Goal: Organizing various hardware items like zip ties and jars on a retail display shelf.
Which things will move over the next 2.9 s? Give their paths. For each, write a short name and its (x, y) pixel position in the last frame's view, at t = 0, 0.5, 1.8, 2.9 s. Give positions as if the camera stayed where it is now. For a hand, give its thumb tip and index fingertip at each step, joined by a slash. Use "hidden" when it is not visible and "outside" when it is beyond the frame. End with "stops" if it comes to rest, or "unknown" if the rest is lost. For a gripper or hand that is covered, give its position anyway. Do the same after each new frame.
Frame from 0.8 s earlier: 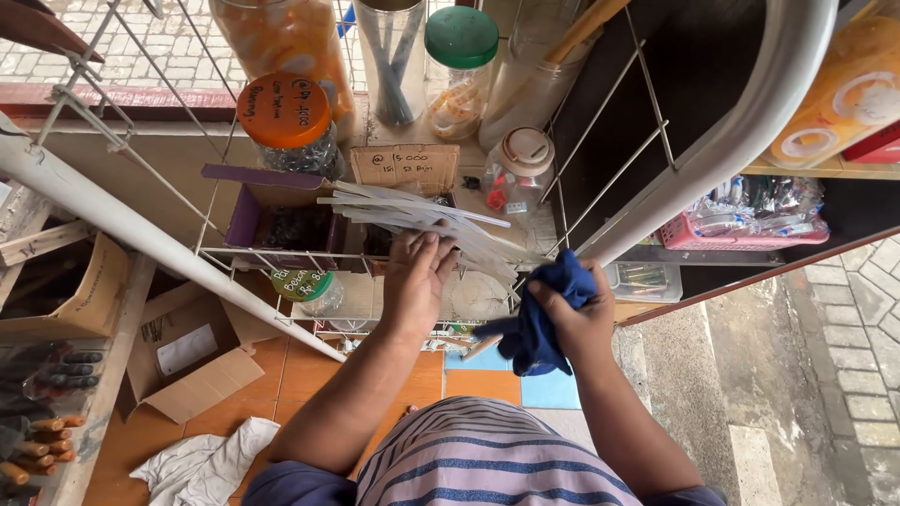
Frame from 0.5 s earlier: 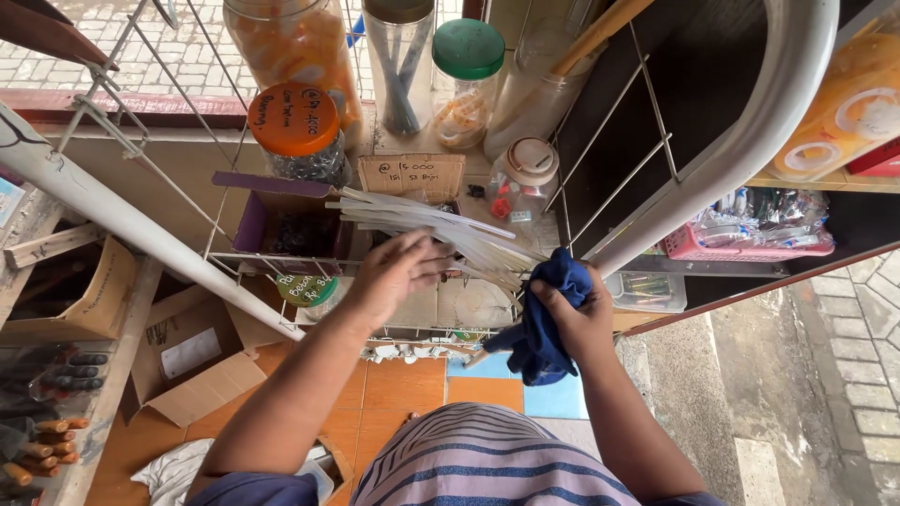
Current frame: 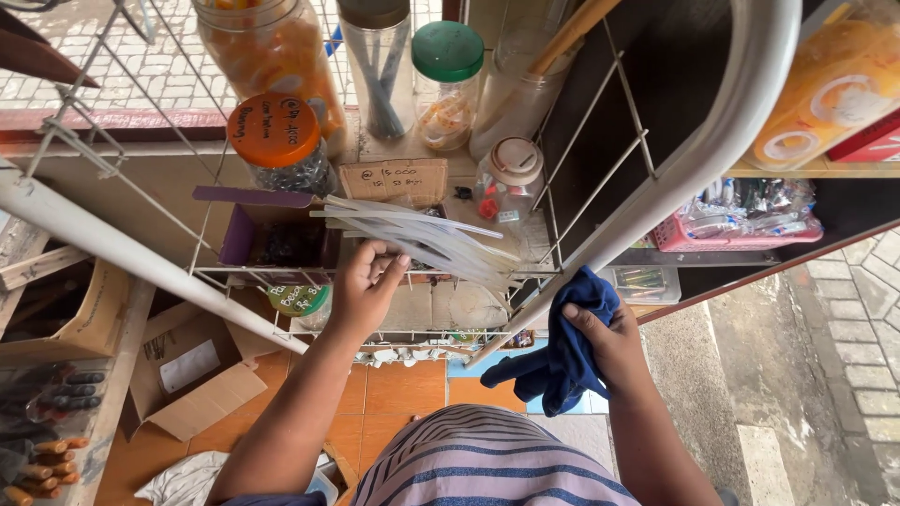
blue cloth: (565, 344) (573, 358) (601, 364) (548, 375)
translucent glue stick: hidden hidden (554, 50) (504, 346)
left hand: (404, 258)/(401, 251) (509, 121)/(490, 121) outside (490, 344)/(497, 337)
right hand: (560, 308)/(576, 299) (577, 325)/(588, 314) (648, 322)/(605, 317) (532, 380)/(532, 357)

